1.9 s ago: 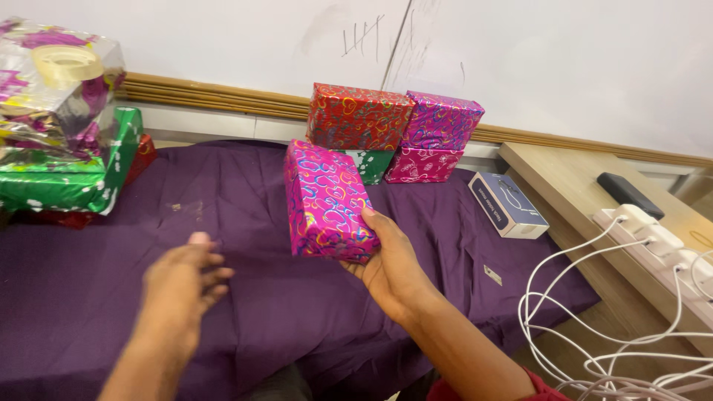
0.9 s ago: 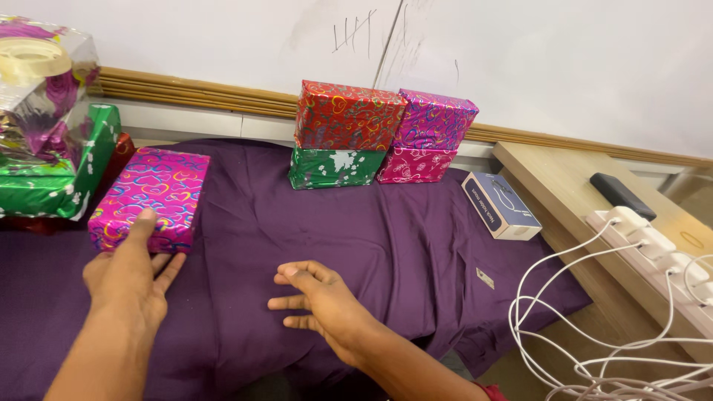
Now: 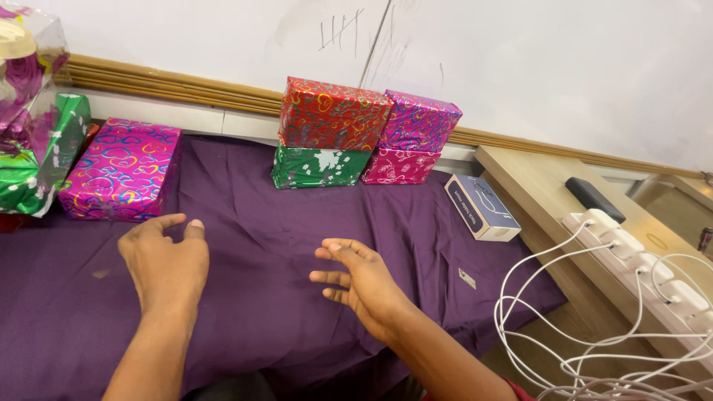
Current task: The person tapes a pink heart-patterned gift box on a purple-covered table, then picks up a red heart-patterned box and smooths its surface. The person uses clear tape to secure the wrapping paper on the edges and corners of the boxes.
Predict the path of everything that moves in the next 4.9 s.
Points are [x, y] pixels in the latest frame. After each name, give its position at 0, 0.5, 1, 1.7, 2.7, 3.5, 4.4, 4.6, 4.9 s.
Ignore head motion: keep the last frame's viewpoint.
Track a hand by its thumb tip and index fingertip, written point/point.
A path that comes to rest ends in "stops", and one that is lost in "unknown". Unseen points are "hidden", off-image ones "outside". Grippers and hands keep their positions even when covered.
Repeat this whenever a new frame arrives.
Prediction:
red heart-patterned gift box: [334, 115] [334, 115] [334, 115] [334, 115] [343, 121] [391, 164] [404, 226] stops
left hand: [197, 225]/[179, 219] [254, 236]/[231, 224] [293, 274]/[276, 259] [296, 183]/[285, 170] [288, 115]/[284, 118] [342, 152]/[311, 131] [394, 218]/[384, 170] [398, 214]/[380, 170] [395, 218]/[379, 178]
right hand: [334, 245]/[324, 246] [405, 238]/[402, 227] [426, 265]/[419, 251] [418, 161]/[415, 149] [415, 124]/[409, 119] [464, 158]/[468, 135] [435, 216]/[433, 186] [425, 214]/[427, 191] [404, 227]/[404, 202]

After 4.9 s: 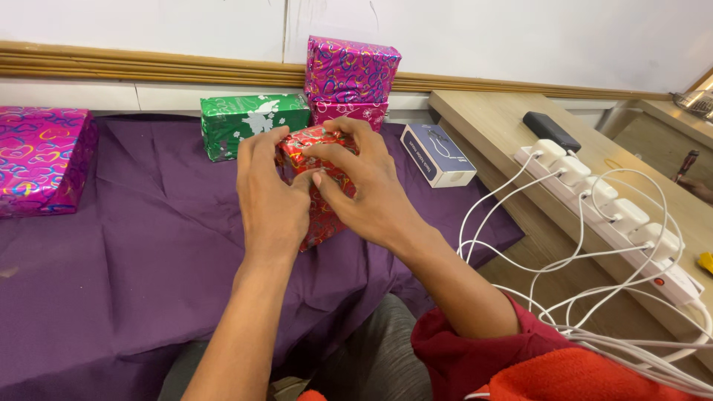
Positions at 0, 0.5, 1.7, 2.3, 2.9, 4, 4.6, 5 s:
red heart-patterned gift box: [316, 184] [316, 179] [317, 187] [322, 189] [325, 190] [325, 192] [333, 190] [336, 188]
left hand: [313, 173]/[285, 131] [318, 176]/[284, 136] [325, 195]/[289, 144] [331, 200]/[299, 149] stops
right hand: [318, 180]/[313, 153] [327, 179]/[322, 151] [319, 160]/[322, 150] [325, 153]/[329, 150] [324, 167]/[329, 159] [333, 177]/[332, 155] [353, 169]/[366, 140] [370, 167]/[375, 150]

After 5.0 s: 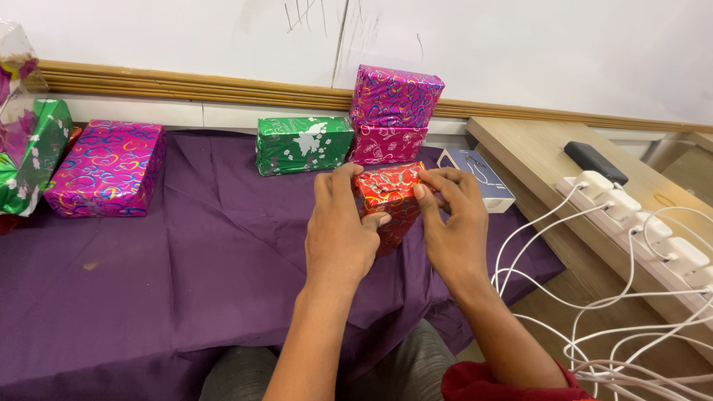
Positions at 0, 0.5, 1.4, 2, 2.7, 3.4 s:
right hand: [418, 188]/[423, 171] [431, 181]/[424, 177] [393, 217]/[389, 185] [392, 225]/[392, 179] [407, 219]/[398, 181] [390, 237]/[405, 177]

